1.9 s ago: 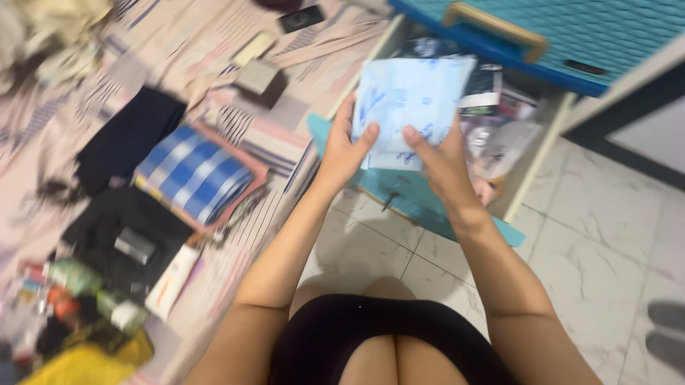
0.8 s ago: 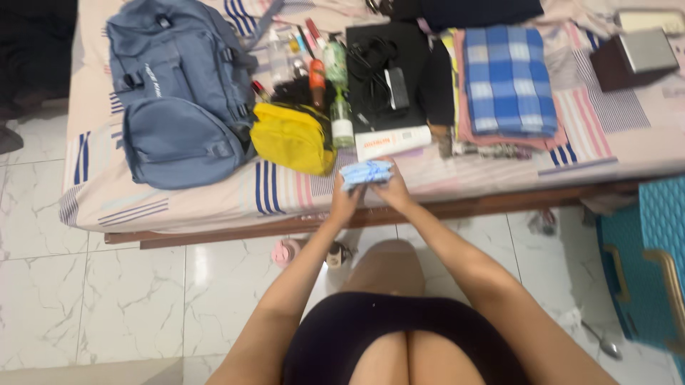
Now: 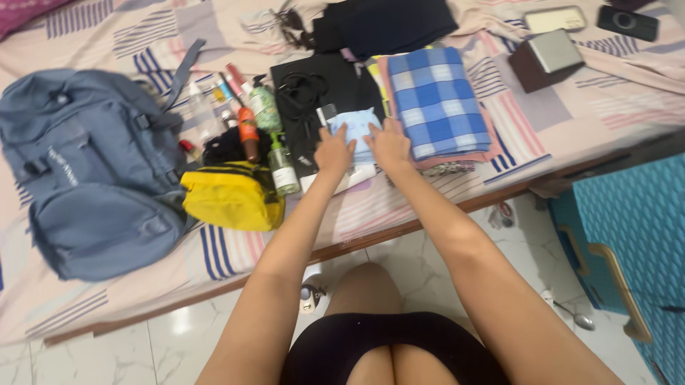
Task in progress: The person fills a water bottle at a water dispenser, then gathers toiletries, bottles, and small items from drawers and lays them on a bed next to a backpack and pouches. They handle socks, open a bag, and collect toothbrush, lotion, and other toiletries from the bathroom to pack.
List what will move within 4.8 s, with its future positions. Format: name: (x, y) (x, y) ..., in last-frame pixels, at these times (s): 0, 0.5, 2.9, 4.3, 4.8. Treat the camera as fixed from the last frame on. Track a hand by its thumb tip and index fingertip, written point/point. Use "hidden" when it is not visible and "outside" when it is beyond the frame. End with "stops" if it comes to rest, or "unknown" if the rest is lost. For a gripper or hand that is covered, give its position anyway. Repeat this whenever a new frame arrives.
turquoise plastic drawer with gold handle: (634, 257) outside (643, 246) stops
turquoise plastic drawer with gold handle: (576, 251) (576, 251) (576, 251) (560, 258) (576, 262)
left hand: (354, 144)/(344, 125) (610, 255)/(652, 201) unknown
right hand: (364, 140)/(368, 124) outside (653, 290)/outside (553, 266)/(555, 264) (529, 273)/(531, 268)

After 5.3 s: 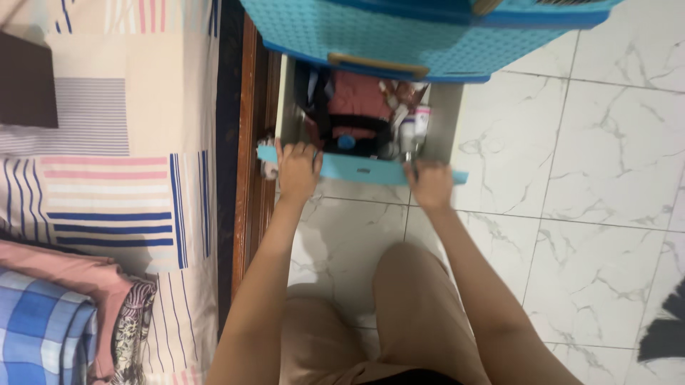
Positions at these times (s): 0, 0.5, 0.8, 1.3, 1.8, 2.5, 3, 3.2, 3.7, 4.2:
turquoise plastic drawer with gold handle: (364, 169) (359, 184) (358, 184) (356, 189) stops
small gold dropper bottle: (386, 91) (386, 91) (386, 91) (386, 91) (383, 115) (342, 146) (357, 128) (342, 133) (333, 149) (329, 146)
small white round jar: hidden hidden hidden hidden hidden hidden hidden (383, 174) (377, 158) (337, 146)
left hand: (319, 154)/(315, 154) (327, 161)/(323, 165) (327, 164)/(322, 170) (328, 170)/(323, 178) (326, 153)/(321, 159) (348, 152)/(340, 144) (359, 131)/(354, 125) (340, 124)/(339, 119) (325, 135)/(331, 135) (328, 140)/(330, 132)
right hand: (404, 167)/(415, 173) (396, 172)/(403, 182) (396, 175)/(404, 187) (399, 176)/(402, 181) (386, 127)/(387, 113) (397, 129)/(395, 122) (393, 171)/(386, 160) (392, 173)/(387, 160) (378, 160)/(382, 155) (397, 149)/(397, 150)

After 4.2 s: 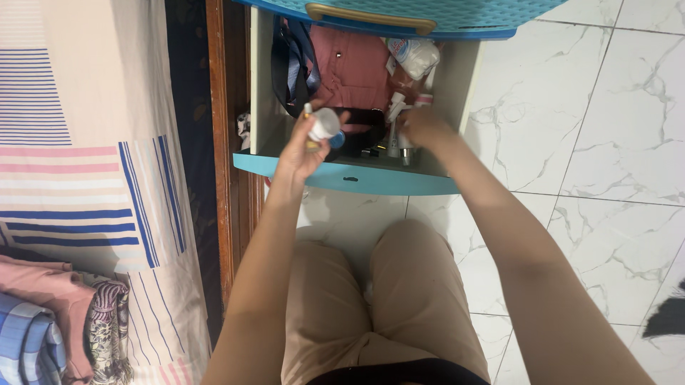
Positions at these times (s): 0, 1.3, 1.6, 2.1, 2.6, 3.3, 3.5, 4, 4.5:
small gold dropper bottle: (310, 128) (350, 131) (326, 148) (318, 151) (332, 187) outside outside outside outside
small white round jar: (324, 124) (365, 147) (349, 157) (341, 161) (336, 203) outside outside outside outside
small silver jar: hidden (376, 124) (345, 137) (338, 136) (352, 155) outside outside outside outside
white and purple pump bottle: (407, 144) (407, 144) (411, 134) (418, 118) (396, 185) outside outside outside outside
left hand: (312, 118)/(315, 108) (361, 142)/(364, 113) (347, 152)/(338, 130) (333, 156)/(328, 128) (312, 189)/(334, 142) outside outside outside outside
right hand: (396, 124)/(397, 125) (416, 102)/(419, 94) (391, 128)/(411, 105) (409, 122)/(425, 90) (405, 157)/(391, 129) outside outside outside outside

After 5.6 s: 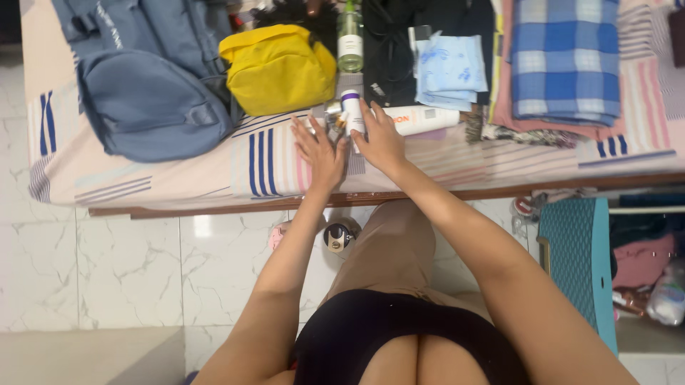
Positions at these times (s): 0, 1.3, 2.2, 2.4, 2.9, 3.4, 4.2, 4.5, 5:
turquoise plastic drawer with gold handle: (578, 267) (596, 276) (572, 275) (575, 274) (604, 273) (647, 263) stops
bunch of beige patterned socks: (592, 193) (592, 193) (592, 193) (592, 193) (592, 193) (597, 198) (663, 238) outside outside
left hand: (347, 139)/(310, 116) (628, 276)/(664, 234) (601, 243)/(621, 200) (600, 251)/(603, 211) (616, 258)/(617, 224) (585, 224)/(612, 203) (627, 240)/(637, 232) (683, 254)/outside outside
right hand: (354, 137)/(363, 102) (640, 343)/outside (610, 284)/(607, 294) (606, 285)/(619, 287) (620, 291)/(675, 300) (676, 289)/outside (627, 273)/(620, 263) outside outside

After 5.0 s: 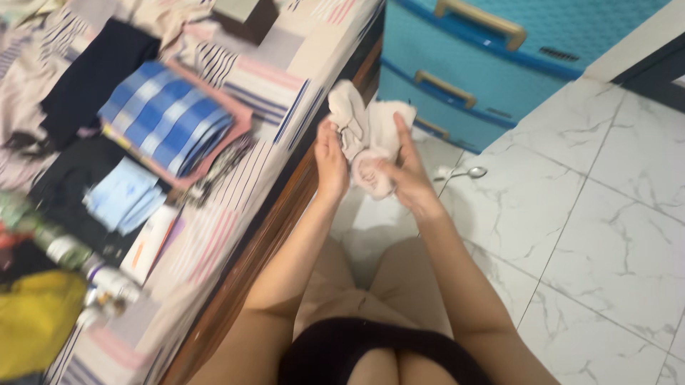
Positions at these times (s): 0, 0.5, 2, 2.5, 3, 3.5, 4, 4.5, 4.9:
bunch of beige patterned socks: (369, 137) (315, 214) (282, 223) (318, 226) (319, 241) (322, 236) (322, 196) (318, 208) (319, 207)
left hand: (329, 129)/(336, 116) (305, 228)/(302, 209) (278, 213)/(273, 202) (312, 225)/(316, 219) (326, 221)/(327, 212) (339, 216)/(343, 209) (322, 155)/(332, 156) (320, 176)/(313, 160) (267, 178)/(264, 147)
right hand: (379, 159)/(398, 114) (332, 226)/(335, 185) (320, 229)/(313, 224) (339, 228)/(332, 223) (342, 254)/(324, 236) (354, 234)/(345, 215) (365, 213)/(352, 206) (353, 216)/(361, 185) (371, 195)/(381, 166)

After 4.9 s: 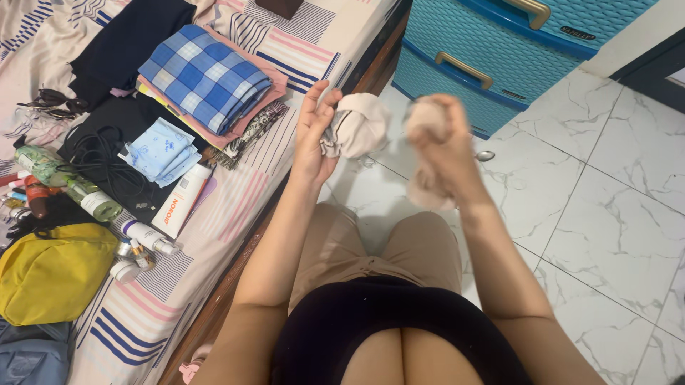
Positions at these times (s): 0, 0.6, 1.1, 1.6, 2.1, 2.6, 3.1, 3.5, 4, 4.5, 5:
bunch of beige patterned socks: (385, 130) (387, 140) (384, 163) (395, 167) (385, 194) (403, 152) (394, 149) (375, 141) (337, 142) (343, 126) (346, 144)
left hand: (330, 112)/(328, 85) (364, 137)/(365, 128) (388, 173)/(391, 172) (375, 155)/(377, 140) (377, 125)/(385, 140) (363, 130)/(362, 129) (369, 144)/(360, 130) (349, 134)/(360, 121) (332, 158)/(323, 137) (302, 144)/(314, 141) (319, 140)/(316, 134)
right hand: (424, 130)/(430, 107) (375, 155)/(383, 139) (385, 159)/(381, 149) (394, 169)/(395, 159) (400, 184)/(379, 168) (400, 142)/(399, 135) (406, 128)/(381, 127) (400, 107)/(430, 71) (357, 134)/(347, 107) (360, 131)/(365, 112) (380, 141)/(376, 135)

